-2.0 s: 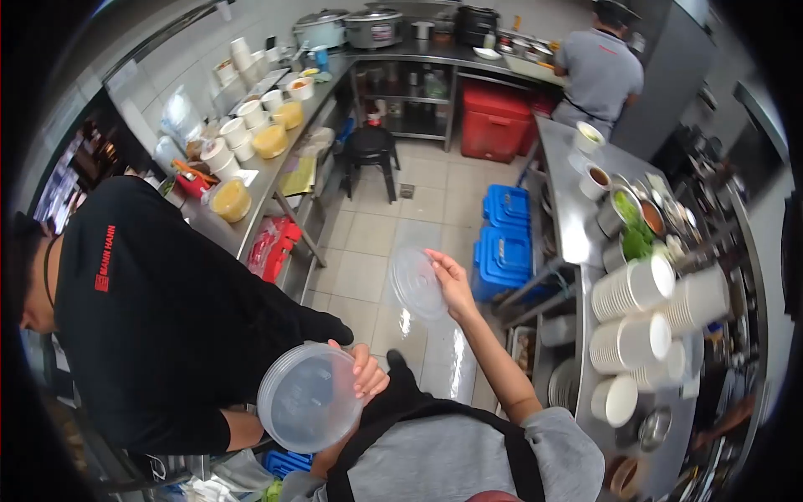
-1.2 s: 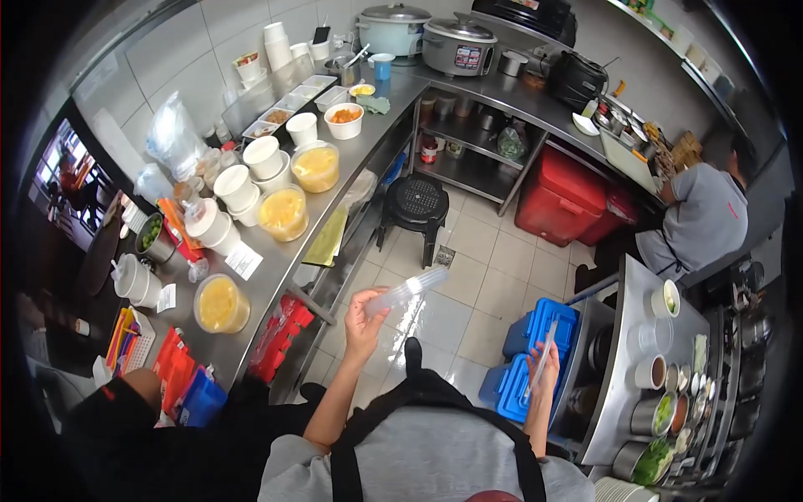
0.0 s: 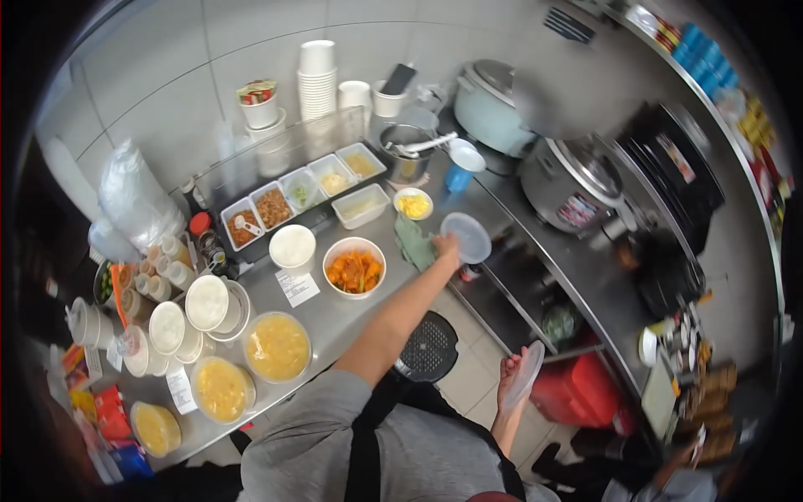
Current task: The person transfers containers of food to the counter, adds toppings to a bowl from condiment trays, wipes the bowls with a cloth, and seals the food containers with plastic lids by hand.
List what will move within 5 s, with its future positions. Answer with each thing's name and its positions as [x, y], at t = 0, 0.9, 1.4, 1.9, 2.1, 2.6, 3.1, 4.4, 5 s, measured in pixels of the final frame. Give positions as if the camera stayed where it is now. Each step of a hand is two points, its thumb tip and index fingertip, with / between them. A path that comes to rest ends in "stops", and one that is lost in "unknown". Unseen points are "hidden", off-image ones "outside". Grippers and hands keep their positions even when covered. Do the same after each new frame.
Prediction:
clear plastic bowl lid: [523, 376] [351, 266] [363, 271] [365, 271] [365, 271] [365, 270] [354, 263] [363, 258] [363, 258]
left hand: [451, 232]/[443, 235] [324, 269]/[319, 265] [335, 253]/[340, 267] [337, 255]/[343, 255] [335, 252]/[344, 253] [335, 252]/[336, 255] [339, 269]/[328, 267] [110, 346]/[115, 346] [111, 346]/[119, 349]
right hand: [527, 360]/[524, 348] [370, 245]/[366, 231] [365, 240]/[375, 248] [360, 241]/[359, 245] [359, 239]/[358, 245] [358, 238]/[355, 233] [352, 268]/[350, 242] [107, 361]/[108, 352] [114, 342]/[121, 331]

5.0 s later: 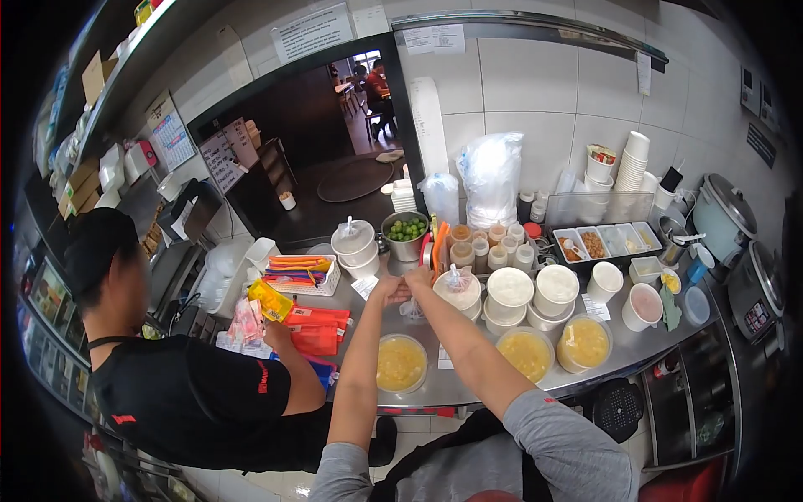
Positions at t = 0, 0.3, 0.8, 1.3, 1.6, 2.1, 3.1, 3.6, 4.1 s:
left hand: [405, 275]/[410, 282] [404, 277]/[410, 284] [412, 268]/[420, 282] [421, 279]/[419, 281] [401, 270]/[396, 275] [561, 205]/[558, 194] [632, 304]/[627, 296] [637, 308]/[626, 308] [642, 316]/[629, 318]
right hand: [410, 274]/[420, 270] [413, 269]/[415, 269] [397, 337]/[393, 317] [393, 366]/[383, 346] [403, 367]/[393, 349] [627, 322]/[620, 317] [663, 313]/[660, 314] [670, 297]/[654, 299] [657, 279]/[660, 271]

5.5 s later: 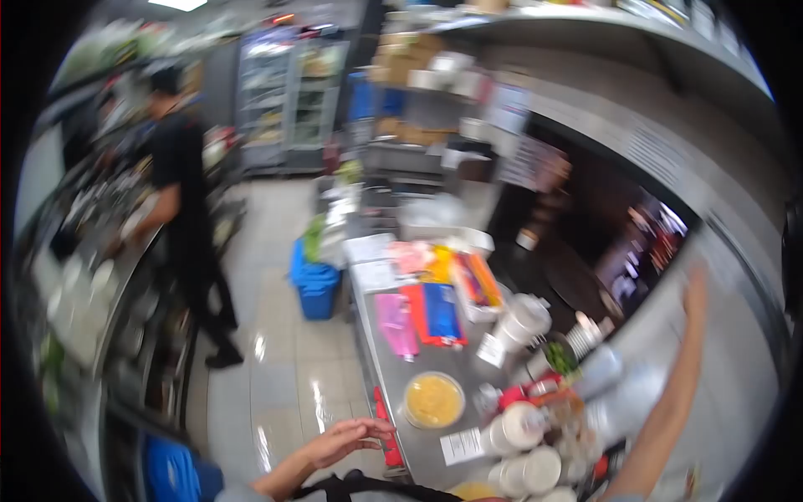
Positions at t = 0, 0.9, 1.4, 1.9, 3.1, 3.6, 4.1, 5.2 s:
white paper order ticket: hidden hidden [697, 258] [697, 258] [504, 482] outside outside outside
left hand: [366, 430]/[389, 432] [325, 409]/[345, 409] [334, 404]/[351, 402] [343, 395]/[352, 395] outside outside outside unknown
right hand: [692, 287]/[695, 264] [685, 270]/[693, 253] [681, 276]/[692, 264] [681, 290]/[683, 271] outside outside unknown

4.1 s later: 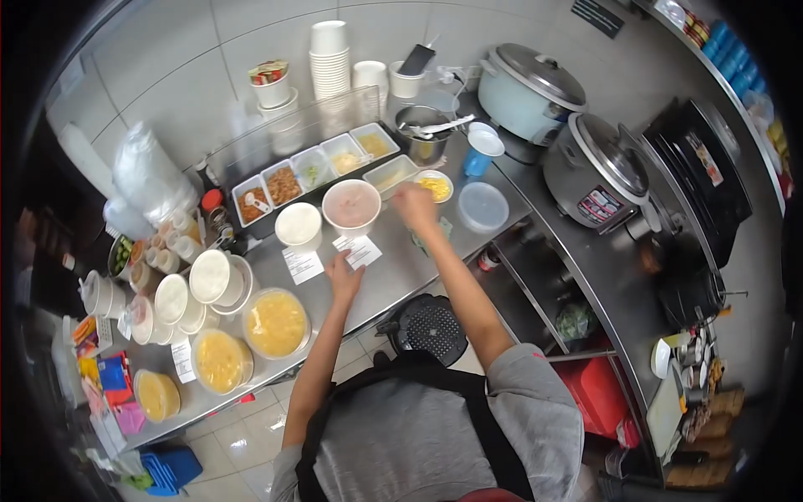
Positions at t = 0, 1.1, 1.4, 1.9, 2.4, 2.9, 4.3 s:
stack of clear plastic lids: [483, 207] [472, 222] [428, 251] [259, 413] [228, 451] [228, 436] [244, 489]
clear plastic tub lid: hidden hidden hidden [302, 333] [272, 323] [270, 325] [275, 320]
left hand: [364, 270]/[352, 255] [452, 270]/[447, 257] [427, 300]/[419, 289] [276, 458]/[252, 434] [247, 487]/[223, 468] [246, 476]/[223, 457] outside
right hand: [408, 204]/[411, 200] [470, 243]/[475, 239] [434, 304]/[435, 300] [341, 327]/[333, 334] [298, 295]/[302, 285] [248, 359]/[231, 324] [225, 445]/[223, 447]

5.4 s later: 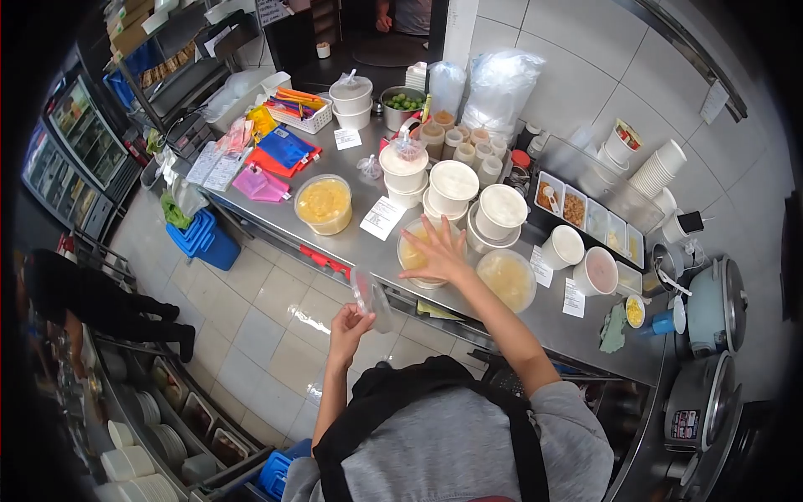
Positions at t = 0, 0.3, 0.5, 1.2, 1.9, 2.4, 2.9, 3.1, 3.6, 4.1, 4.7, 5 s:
stack of clear plastic lids: [371, 300] [372, 309] [367, 307] [371, 304] [366, 308] [588, 295] [592, 322] stops
clear plastic tub lid: [421, 261] [431, 251] stops
clear plastic tub lid: hidden hidden hidden hidden hidden [306, 274] [297, 208] [321, 201] stops
left hand: [373, 316]/[365, 315] [370, 326]/[365, 324] [367, 327]/[360, 324] [371, 324]/[365, 320] [376, 332]/[371, 324] [318, 302]/[314, 298] [315, 237]/[309, 229] [326, 227]/[322, 217] [321, 197]/[318, 182] [315, 187]/[311, 172] [315, 187]/[312, 168] [322, 175]/[326, 167]

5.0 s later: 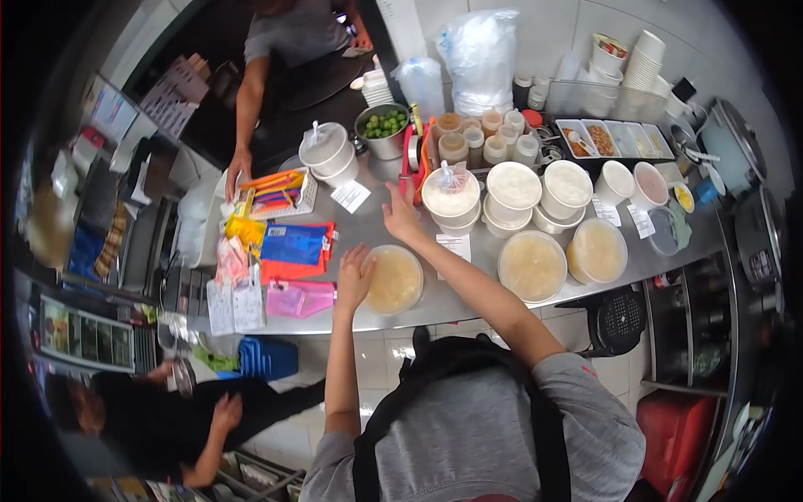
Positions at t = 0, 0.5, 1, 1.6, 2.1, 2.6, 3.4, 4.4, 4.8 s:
left hand: [374, 260]/[368, 248] [387, 188]/[400, 193] [405, 179]/[408, 183] [364, 221]/[356, 209] [371, 249]/[370, 242] [348, 276]/[369, 273] [394, 172]/[405, 182] [377, 231]/[374, 222] [373, 236]/[375, 235]
right hand: [386, 207]/[392, 184] [410, 162]/[423, 152] [362, 290]/[361, 289] [410, 322]/[410, 320] [417, 309]/[420, 310] [407, 273]/[420, 262] [393, 176]/[405, 166] [400, 307]/[400, 307] [405, 302]/[405, 303]

